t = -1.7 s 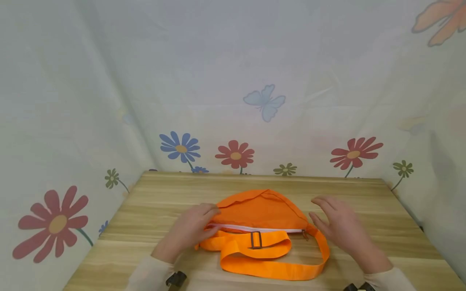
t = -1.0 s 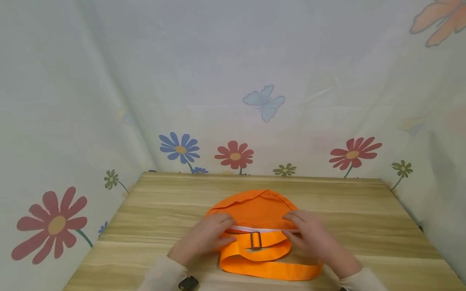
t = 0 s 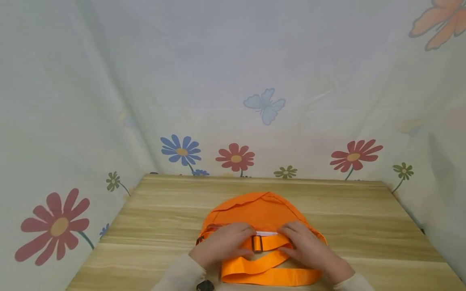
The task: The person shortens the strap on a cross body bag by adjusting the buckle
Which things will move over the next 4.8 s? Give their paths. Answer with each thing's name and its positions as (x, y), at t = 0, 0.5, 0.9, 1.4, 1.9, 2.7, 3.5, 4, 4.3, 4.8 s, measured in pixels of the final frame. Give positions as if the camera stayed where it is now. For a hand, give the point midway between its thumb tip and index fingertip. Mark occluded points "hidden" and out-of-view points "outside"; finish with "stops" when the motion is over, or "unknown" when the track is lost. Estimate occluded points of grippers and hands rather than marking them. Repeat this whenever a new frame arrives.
left hand: (251, 244) (253, 245) (251, 242) (248, 236) (247, 230) (249, 224) (253, 226) (246, 223) (247, 224) (252, 226)
right hand: (271, 238) (269, 240) (268, 237) (264, 236) (264, 231) (264, 230) (258, 231) (265, 231) (262, 230) (256, 232)

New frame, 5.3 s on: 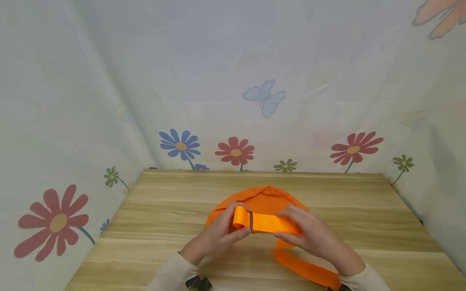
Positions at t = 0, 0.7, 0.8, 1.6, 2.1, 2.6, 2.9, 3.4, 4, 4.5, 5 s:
left hand: (246, 218) (248, 220) (249, 223) (251, 225) (256, 228) (254, 232) (252, 232) (250, 230) (235, 228) (218, 228) (205, 228)
right hand: (268, 225) (263, 223) (263, 223) (259, 225) (256, 227) (258, 231) (258, 233) (257, 232) (262, 228) stops

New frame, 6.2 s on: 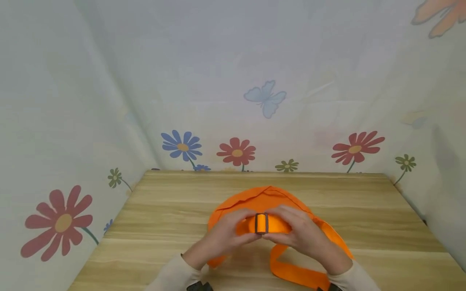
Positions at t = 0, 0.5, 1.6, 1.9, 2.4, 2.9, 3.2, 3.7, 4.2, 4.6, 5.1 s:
left hand: (256, 224) (247, 224) (251, 222) (251, 221) (242, 215) (247, 217) (252, 222) (242, 219) (237, 219) (243, 220) (252, 224)
right hand: (258, 223) (268, 225) (261, 228) (259, 227) (268, 223) (263, 223) (257, 226) (267, 224) (265, 223) (261, 223) (257, 223)

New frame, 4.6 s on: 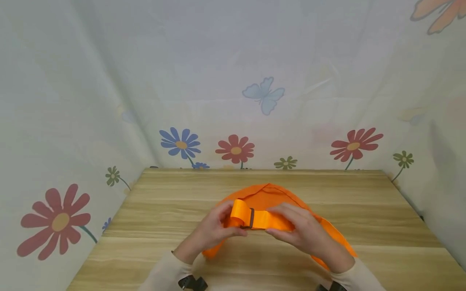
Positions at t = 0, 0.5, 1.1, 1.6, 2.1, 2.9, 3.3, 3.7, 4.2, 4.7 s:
left hand: (242, 218) (251, 222) (252, 224) (253, 227) (246, 224) (222, 226) (211, 226) (203, 227) (187, 227) (194, 237)
right hand: (260, 221) (257, 221) (256, 222) (257, 224) (261, 221) (264, 221) (267, 221) (268, 221) (275, 218) (270, 218)

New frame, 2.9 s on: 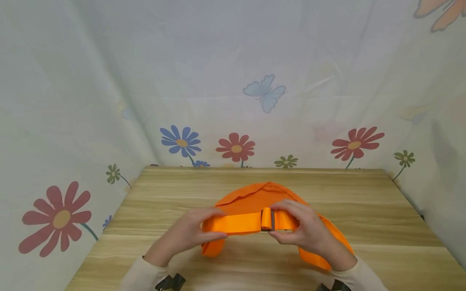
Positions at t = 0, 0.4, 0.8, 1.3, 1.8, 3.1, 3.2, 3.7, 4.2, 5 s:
left hand: (222, 224) (211, 224) (203, 225) (187, 225) (195, 235) (249, 221) (247, 222) (248, 218) (251, 219) (244, 213)
right hand: (264, 220) (267, 219) (268, 220) (275, 216) (270, 216) (268, 220) (269, 221) (266, 222) (261, 223) (266, 219)

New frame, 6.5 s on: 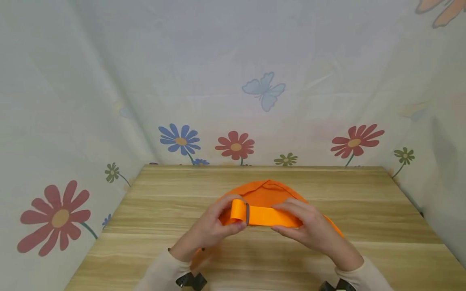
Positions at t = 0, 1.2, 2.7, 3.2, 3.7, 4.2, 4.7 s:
left hand: (242, 211) (240, 213) (251, 226) (251, 225) (244, 224) (236, 225) (231, 224)
right hand: (265, 218) (265, 216) (256, 227) (258, 227) (259, 224) stops

